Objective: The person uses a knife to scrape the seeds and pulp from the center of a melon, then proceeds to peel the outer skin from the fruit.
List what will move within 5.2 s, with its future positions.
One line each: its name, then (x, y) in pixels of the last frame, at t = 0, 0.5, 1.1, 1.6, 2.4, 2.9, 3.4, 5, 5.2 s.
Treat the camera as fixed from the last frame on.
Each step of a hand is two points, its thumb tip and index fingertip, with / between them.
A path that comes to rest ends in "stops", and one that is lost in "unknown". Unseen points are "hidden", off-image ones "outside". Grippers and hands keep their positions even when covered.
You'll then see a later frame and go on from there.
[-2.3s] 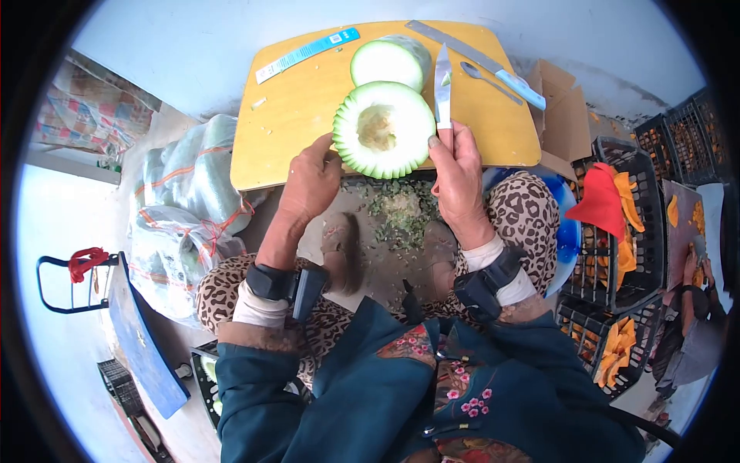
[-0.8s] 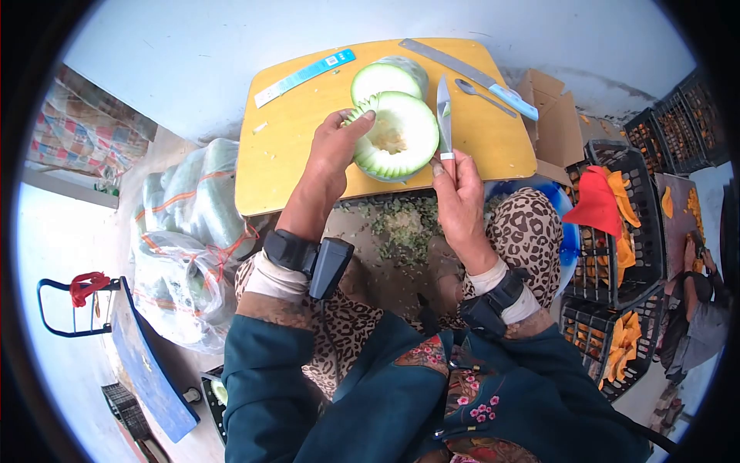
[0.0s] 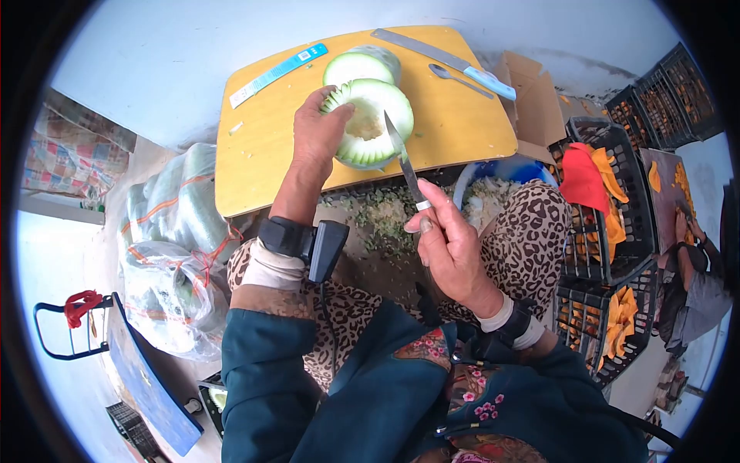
small pointed knife with brown handle: (413, 183) (412, 187) (415, 188) (416, 188) (416, 189) (414, 188) (402, 157) stops
right hand: (425, 226)/(422, 185) (426, 230)/(421, 185) (429, 231)/(423, 188) (429, 232)/(425, 189) (429, 233)/(426, 189) (426, 233)/(423, 188) (412, 199)/(410, 151) (415, 202)/(413, 165) (414, 198)/(410, 163)

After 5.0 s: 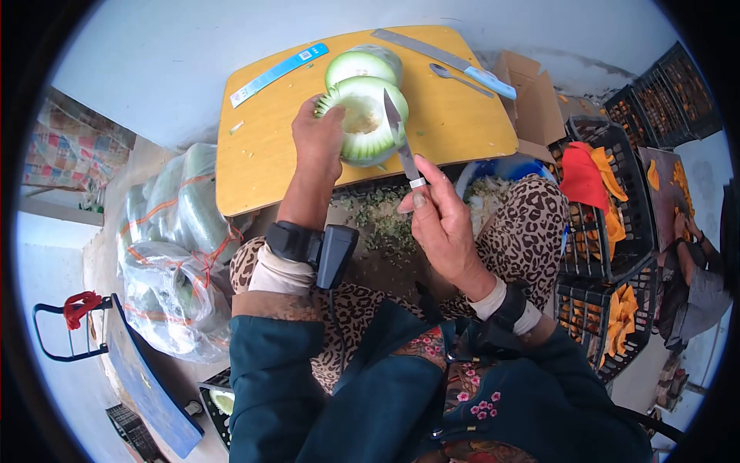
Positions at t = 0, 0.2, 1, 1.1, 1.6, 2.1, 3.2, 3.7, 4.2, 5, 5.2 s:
small pointed knife with brown handle: (408, 162) (407, 159) (400, 155) (399, 158) (400, 179) (414, 197) (419, 190) (422, 190) (423, 193) (424, 191) (420, 184)
right hand: (419, 198)/(416, 162) (418, 195)/(414, 160) (411, 196)/(408, 156) (412, 199)/(408, 159) (416, 218)/(410, 179) (428, 232)/(424, 194) (431, 230)/(426, 191) (435, 228)/(431, 190) (436, 231)/(431, 192) (436, 229)/(432, 188) (430, 224)/(429, 182)

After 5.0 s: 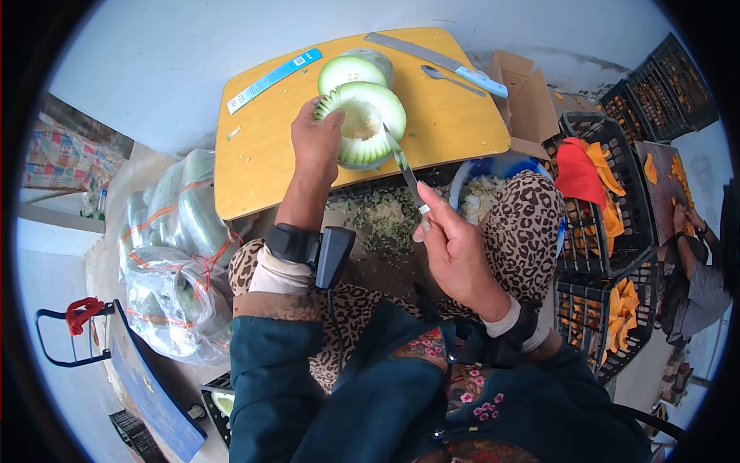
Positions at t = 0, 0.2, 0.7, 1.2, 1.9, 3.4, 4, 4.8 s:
small pointed knife with brown handle: (414, 189) (410, 182) (403, 162) (420, 210) (404, 172) (394, 158) stops
right hand: (428, 226)/(422, 186) (422, 222)/(419, 180) (412, 205)/(407, 154) (431, 248)/(422, 201) (419, 210)/(412, 168) (411, 195)/(400, 155) stops

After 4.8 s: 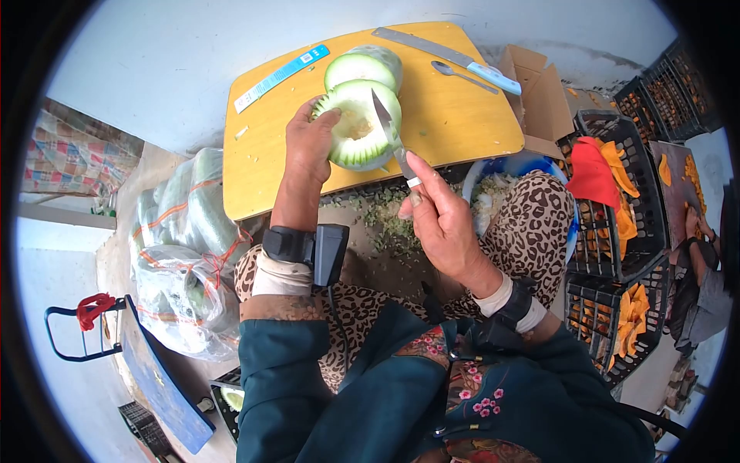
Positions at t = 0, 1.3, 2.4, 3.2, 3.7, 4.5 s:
small pointed knife with brown handle: (404, 161) (397, 161) (416, 186) (419, 191) stops
right hand: (419, 198)/(410, 154) (410, 202)/(405, 158) (433, 225)/(424, 182) (434, 228)/(424, 185) (437, 227)/(428, 184) (438, 233)/(431, 190)

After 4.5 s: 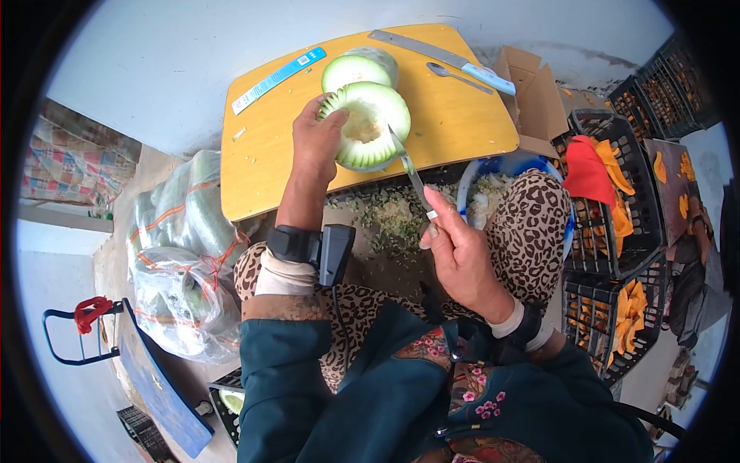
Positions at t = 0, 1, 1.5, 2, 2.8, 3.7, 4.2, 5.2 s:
small pointed knife with brown handle: (420, 192) (412, 178) (431, 236) (413, 170) (404, 164) (396, 171) (410, 204) (410, 182)
right hand: (435, 230)/(429, 188) (423, 220)/(418, 174) (447, 267)/(436, 228) (429, 207)/(420, 167) (419, 202)/(411, 160) (409, 210)/(404, 168) (422, 236)/(416, 196) (424, 221)/(417, 178)

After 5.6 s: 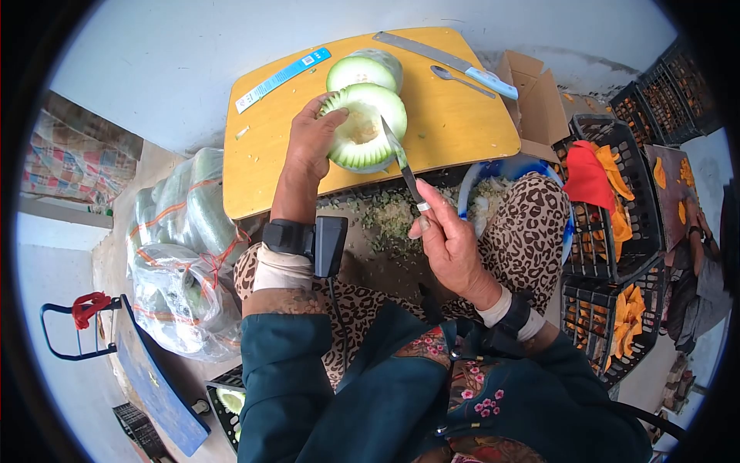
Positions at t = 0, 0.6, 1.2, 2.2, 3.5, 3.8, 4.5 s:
small pointed knife with brown handle: (413, 185) (411, 170) (413, 172) (412, 171) (406, 163) (399, 150) (399, 169)
right hand: (425, 224)/(420, 181) (421, 212)/(419, 167) (420, 215)/(418, 169) (426, 209)/(420, 169) (420, 200)/(413, 159) (412, 188)/(406, 147) (411, 206)/(407, 166)

